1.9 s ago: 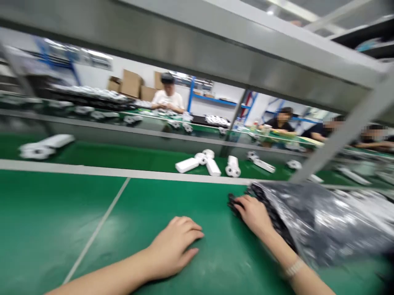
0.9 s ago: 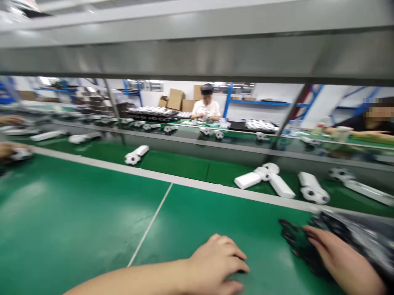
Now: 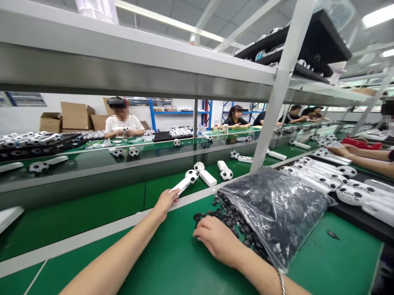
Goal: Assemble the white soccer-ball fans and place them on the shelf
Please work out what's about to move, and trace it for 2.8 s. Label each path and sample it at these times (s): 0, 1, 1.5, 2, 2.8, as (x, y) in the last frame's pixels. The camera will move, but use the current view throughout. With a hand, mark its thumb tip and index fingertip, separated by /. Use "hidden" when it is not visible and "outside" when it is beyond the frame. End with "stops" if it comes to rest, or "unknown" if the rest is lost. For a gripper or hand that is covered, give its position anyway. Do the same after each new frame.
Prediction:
white soccer-ball fan: (184, 183) (182, 247) (179, 242) (177, 244) (177, 249)
white soccer-ball fan: (9, 218) (9, 218) (45, 220) (52, 234) (69, 271)
left hand: (180, 190)/(180, 192) (180, 261)/(195, 266) (81, 224)/(36, 218) unknown
right hand: (200, 235)/(193, 234) (189, 253)/(185, 238) (194, 241)/(190, 225) (190, 242)/(188, 226) (190, 246)/(188, 228)

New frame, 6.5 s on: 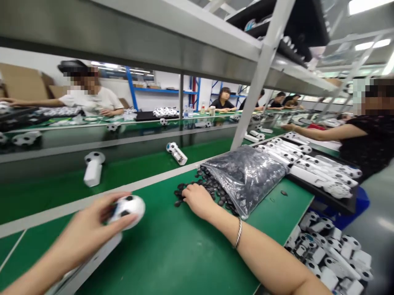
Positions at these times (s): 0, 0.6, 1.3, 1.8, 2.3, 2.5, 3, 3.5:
white soccer-ball fan: (105, 242) (133, 233) (135, 230) (134, 231) (135, 230) (130, 231) (129, 220) (131, 218)
left hand: (143, 214)/(138, 198) (146, 235)/(144, 204) (147, 238)/(147, 212) (159, 235)/(153, 202) (159, 230)/(158, 208) (141, 232)/(148, 206) (132, 223)/(155, 203) (160, 232)/(156, 205)
right hand: (185, 198)/(184, 198) (179, 202)/(176, 200) (186, 195)/(179, 195) (161, 227)/(156, 221) (160, 224)/(158, 205) (176, 198)/(176, 197) (174, 203)/(170, 204) (159, 223)/(153, 220)

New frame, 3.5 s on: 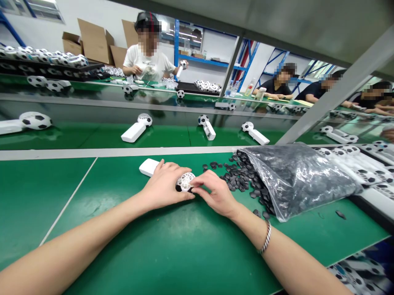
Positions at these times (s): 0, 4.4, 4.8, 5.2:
white soccer-ball fan: (170, 175) hidden (187, 184) (187, 183)

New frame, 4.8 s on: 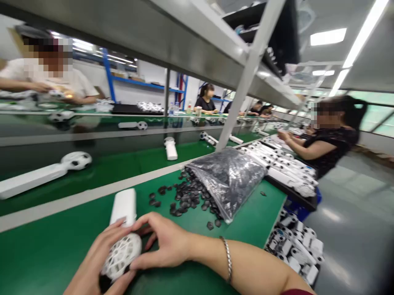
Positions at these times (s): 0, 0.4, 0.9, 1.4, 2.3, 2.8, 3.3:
white soccer-ball fan: (122, 236) (121, 237) (122, 236) (122, 236) (120, 231) (115, 226) (118, 226)
left hand: (129, 263)/(133, 232) (132, 272)/(137, 231) (133, 271)/(139, 231) (133, 274)/(137, 240) (114, 261)/(117, 238) (109, 255)/(112, 233) (116, 252)/(115, 232)
right hand: (130, 281)/(132, 231) (136, 267)/(131, 237) (137, 264)/(132, 237) (155, 214)/(148, 205) (165, 207)/(163, 206) (159, 203)/(155, 203) (155, 202)/(155, 202)

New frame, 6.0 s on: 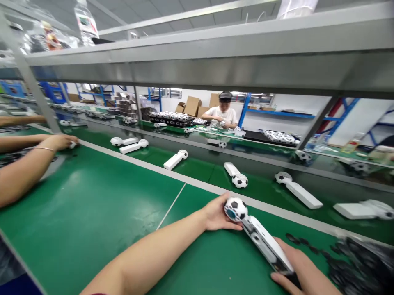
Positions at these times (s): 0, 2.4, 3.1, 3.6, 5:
white soccer-ball fan: (257, 234) (271, 180) stops
white soccer-ball fan: (134, 147) (172, 164) (244, 231) (268, 247) (264, 236)
black pentagon piece: hidden outside (282, 246) hidden hidden
left hand: (229, 190)/(243, 207) (164, 173)/(164, 174) (243, 242)/(248, 211) (267, 272)/(265, 231) (243, 242)/(265, 233)
right hand: (275, 268)/(269, 240) outside (283, 250)/(279, 248) (266, 262)/(271, 261) (283, 264)/(281, 263)

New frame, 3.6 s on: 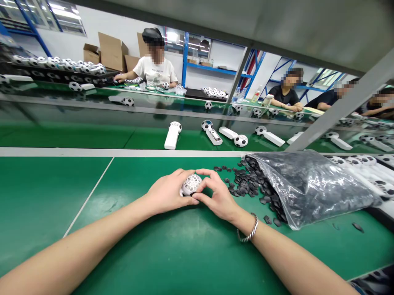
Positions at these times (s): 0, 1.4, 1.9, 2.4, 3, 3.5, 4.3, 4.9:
white soccer-ball fan: (177, 189) (180, 180) (180, 180) (190, 181) (193, 180) (192, 178) (196, 179) (200, 183)
left hand: (197, 201)/(197, 173) (180, 189)/(197, 175) (199, 197)/(197, 178) (199, 207)/(199, 180) (189, 204)/(202, 182) (198, 205)/(202, 187) (195, 200)/(200, 184) (199, 210)/(202, 188)
right hand: (195, 196)/(199, 193) (206, 191)/(205, 191) (196, 196)/(196, 175) (230, 170)/(231, 168) (211, 184)/(207, 182) (202, 196)/(203, 196) (198, 193)/(202, 185) (225, 175)/(224, 177)

